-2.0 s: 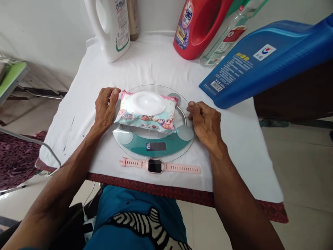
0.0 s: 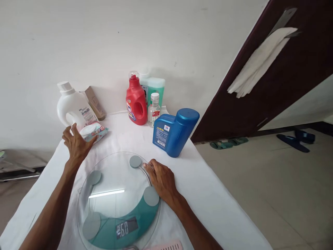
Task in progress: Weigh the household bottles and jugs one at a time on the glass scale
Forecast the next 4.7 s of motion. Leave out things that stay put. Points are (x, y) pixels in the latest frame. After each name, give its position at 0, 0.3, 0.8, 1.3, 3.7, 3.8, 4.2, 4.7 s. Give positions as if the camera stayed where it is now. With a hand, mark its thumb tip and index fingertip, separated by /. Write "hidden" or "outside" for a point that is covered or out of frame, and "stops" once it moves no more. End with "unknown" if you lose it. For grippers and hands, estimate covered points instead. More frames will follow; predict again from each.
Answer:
blue plastic bottle: (174, 133) (174, 133) (177, 134) (120, 126) (119, 154) (119, 154) (116, 158) (107, 161)
left hand: (99, 136)/(80, 123) (158, 128)/(148, 112) (181, 137)/(171, 124) (127, 143)/(113, 125) unknown

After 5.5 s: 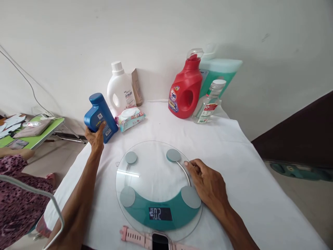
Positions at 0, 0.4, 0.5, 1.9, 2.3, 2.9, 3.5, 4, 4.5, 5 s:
blue plastic bottle: (101, 118) (103, 111) stops
clear bottle with white cap: (210, 103) (210, 103) (210, 103) (210, 106) (215, 115) (163, 154) (165, 151) stops
left hand: (106, 122)/(97, 122) (108, 116)/(98, 115) (109, 117)/(98, 116) (127, 140)/(132, 145) (128, 141)/(130, 147) stops
right hand: (186, 160)/(189, 171) (186, 160)/(191, 171) (186, 160)/(191, 172) (197, 109)/(211, 109) (194, 122)/(208, 121) (144, 167)/(155, 152) (205, 171)/(190, 163) (206, 173)/(187, 169) (205, 173)/(186, 172) (186, 178)/(179, 164)

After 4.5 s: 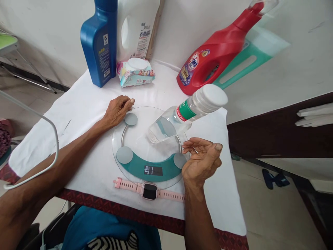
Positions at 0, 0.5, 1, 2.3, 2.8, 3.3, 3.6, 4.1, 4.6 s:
clear bottle with white cap: (180, 117) (180, 117) (177, 123) (112, 63) (112, 59) stops
red OMO detergent jug: (214, 57) (214, 57) (214, 57) (214, 57) (214, 57) (214, 54) (225, 74) (293, 99) (204, 95)
left hand: (133, 99)/(131, 108) (133, 99)/(131, 108) (132, 100)/(130, 109) (130, 107)/(131, 112) (136, 102)/(133, 110) (137, 103)/(134, 110) (135, 104)/(132, 111) (133, 106)/(132, 111) (133, 106)/(132, 112)
right hand: (223, 144)/(191, 141) (208, 146)/(188, 132) (150, 131)/(164, 117) (97, 75)/(115, 64) (216, 60)/(233, 61) (216, 52)/(213, 68) (231, 63)/(223, 87) outside/(314, 143) (237, 106)/(212, 136)

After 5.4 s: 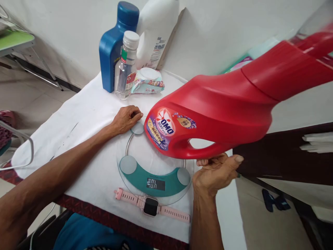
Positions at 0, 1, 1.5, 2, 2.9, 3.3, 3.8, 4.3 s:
red OMO detergent jug: (219, 111) (219, 111) (219, 111) (219, 111) (219, 111) (220, 110) (213, 118) (213, 100)
right hand: (249, 161)/(206, 162) (231, 153)/(201, 164) (218, 149)/(198, 165) (212, 149)/(199, 165) (246, 144)/(221, 151) (249, 155)/(214, 147) (198, 139)/(205, 149) (216, 109)/(223, 139)

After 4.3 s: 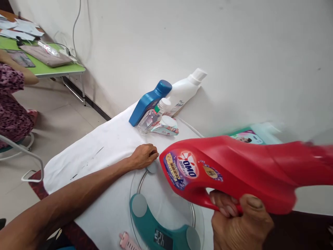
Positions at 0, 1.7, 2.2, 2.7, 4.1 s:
red OMO detergent jug: (232, 174) (153, 116) stops
translucent green detergent jug: (250, 135) (250, 135) (253, 147) (272, 173) (240, 199)
left hand: (156, 154)/(154, 160) (164, 158)/(165, 159) (167, 161)/(166, 160) (167, 163)/(165, 160) (164, 161)/(163, 162)
right hand: (235, 183)/(240, 210) (232, 140)/(218, 143) (267, 144)/(266, 153) (285, 169)/(288, 188) unknown

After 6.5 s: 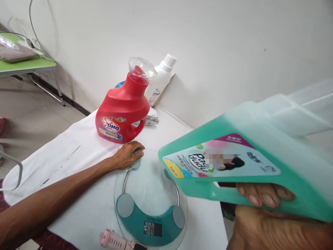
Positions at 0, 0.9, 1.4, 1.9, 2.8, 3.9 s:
red OMO detergent jug: (124, 108) (124, 108) (124, 108) (124, 108) (124, 108) (113, 119)
translucent green detergent jug: (255, 160) (170, 114) (170, 118) stops
left hand: (142, 153)/(144, 152) (143, 154)/(146, 151) (142, 151)/(146, 147) (154, 145)/(147, 126) (137, 131)/(137, 122) (123, 126)/(101, 143)
right hand: outside/(290, 199) (204, 109)/(185, 119) (212, 173)/(205, 176) (193, 186)/(184, 185) (185, 185)/(180, 185) (188, 185)/(182, 184)

